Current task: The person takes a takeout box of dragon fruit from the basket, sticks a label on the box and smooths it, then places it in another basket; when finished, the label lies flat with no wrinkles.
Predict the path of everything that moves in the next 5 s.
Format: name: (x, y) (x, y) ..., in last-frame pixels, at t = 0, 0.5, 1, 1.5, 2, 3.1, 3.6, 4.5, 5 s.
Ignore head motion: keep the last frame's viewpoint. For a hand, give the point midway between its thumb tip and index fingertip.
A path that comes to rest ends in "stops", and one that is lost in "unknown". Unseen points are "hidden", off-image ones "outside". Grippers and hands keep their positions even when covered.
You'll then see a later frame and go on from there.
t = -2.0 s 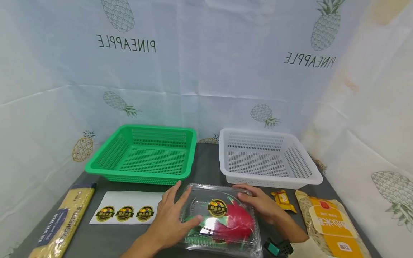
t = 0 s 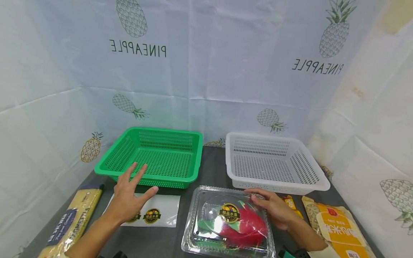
clear plastic takeout box of dragon fruit with a label: (229, 221) (230, 220) (232, 218) (233, 217) (234, 215) (231, 190) (223, 168) (200, 150) (190, 147)
left hand: (148, 177) (139, 169) (128, 163) (120, 158) (116, 158) (111, 163) stops
right hand: (248, 196) (251, 195) (253, 193) (254, 190) (256, 187) (252, 161) (244, 141) (221, 126) (210, 124)

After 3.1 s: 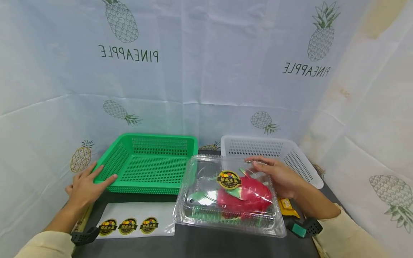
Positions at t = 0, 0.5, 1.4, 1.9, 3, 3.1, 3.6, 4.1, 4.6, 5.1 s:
clear plastic takeout box of dragon fruit with a label: (229, 193) (220, 171) (196, 154) (186, 151) (169, 155) (168, 156) (162, 159) (157, 163) (154, 164) (152, 164)
right hand: (249, 164) (240, 144) (217, 129) (206, 128) (185, 133) (183, 134) (176, 137) (170, 143) (169, 145) (167, 148)

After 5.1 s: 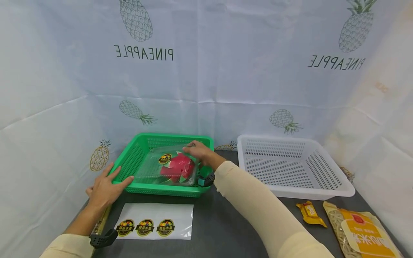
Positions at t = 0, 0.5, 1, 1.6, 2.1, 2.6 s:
clear plastic takeout box of dragon fruit with a label: (168, 166) (164, 167) (159, 167) stops
left hand: (122, 173) (122, 173) (122, 173) (121, 173) (121, 170) (122, 163)
right hand: (183, 149) (180, 150) (177, 151) (175, 153) (174, 153) (177, 148)

